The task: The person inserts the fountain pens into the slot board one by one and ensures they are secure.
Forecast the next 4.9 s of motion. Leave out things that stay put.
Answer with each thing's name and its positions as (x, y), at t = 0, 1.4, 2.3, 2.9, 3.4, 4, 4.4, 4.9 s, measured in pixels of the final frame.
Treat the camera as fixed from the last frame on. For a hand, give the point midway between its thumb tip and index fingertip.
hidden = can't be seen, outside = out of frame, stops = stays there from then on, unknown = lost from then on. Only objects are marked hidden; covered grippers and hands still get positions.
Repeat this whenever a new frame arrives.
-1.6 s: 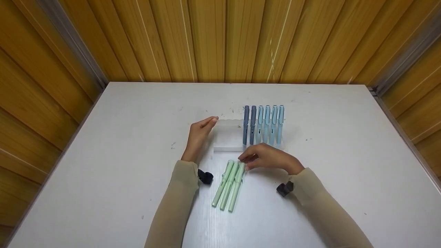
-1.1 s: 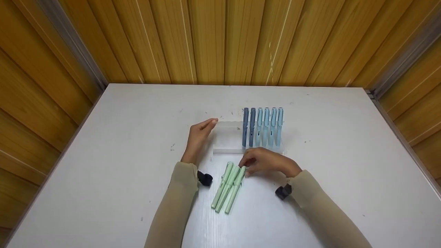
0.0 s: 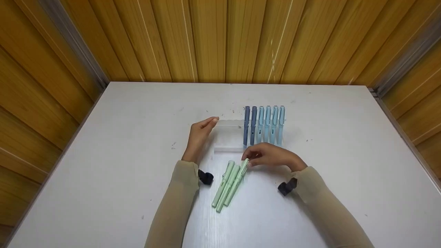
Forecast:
light green fountain pen: (237, 183) (243, 147) (245, 127) (243, 126) stops
right hand: (248, 166) (251, 127) (252, 109) (249, 110) (246, 112) (244, 114) stops

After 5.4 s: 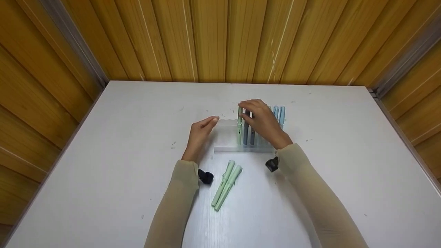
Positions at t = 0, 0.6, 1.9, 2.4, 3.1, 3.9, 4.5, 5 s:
light green fountain pen: (228, 188) (228, 188) (227, 189) (228, 188) (230, 183) (231, 171) (237, 148) (236, 137)
right hand: (242, 112) (243, 138) (242, 175) (243, 173) (243, 166) (240, 152) (245, 129) (244, 118)

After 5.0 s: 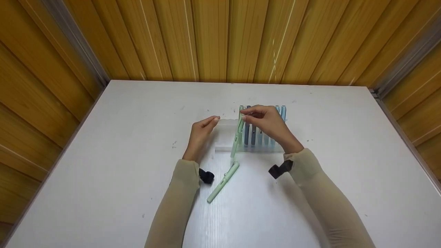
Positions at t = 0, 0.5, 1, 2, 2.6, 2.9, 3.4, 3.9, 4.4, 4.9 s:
light green fountain pen: (237, 136) (238, 125) (237, 123) stops
right hand: (245, 117) (245, 110) (244, 108) (237, 113) (236, 111) (237, 114) (237, 143) (236, 162) (234, 165) (232, 168)

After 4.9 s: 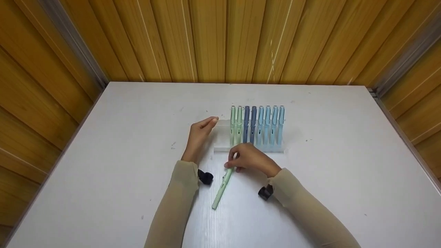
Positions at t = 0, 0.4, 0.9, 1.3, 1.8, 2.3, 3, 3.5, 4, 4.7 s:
light green fountain pen: (223, 187) (237, 190) (239, 184) (237, 178) (234, 165) (231, 146) (229, 130) (229, 125) (228, 127) (226, 128)
right hand: (231, 168) (232, 168) (232, 164) (233, 157) (234, 144) (234, 126) (237, 112) (237, 109) (234, 112) (229, 115)

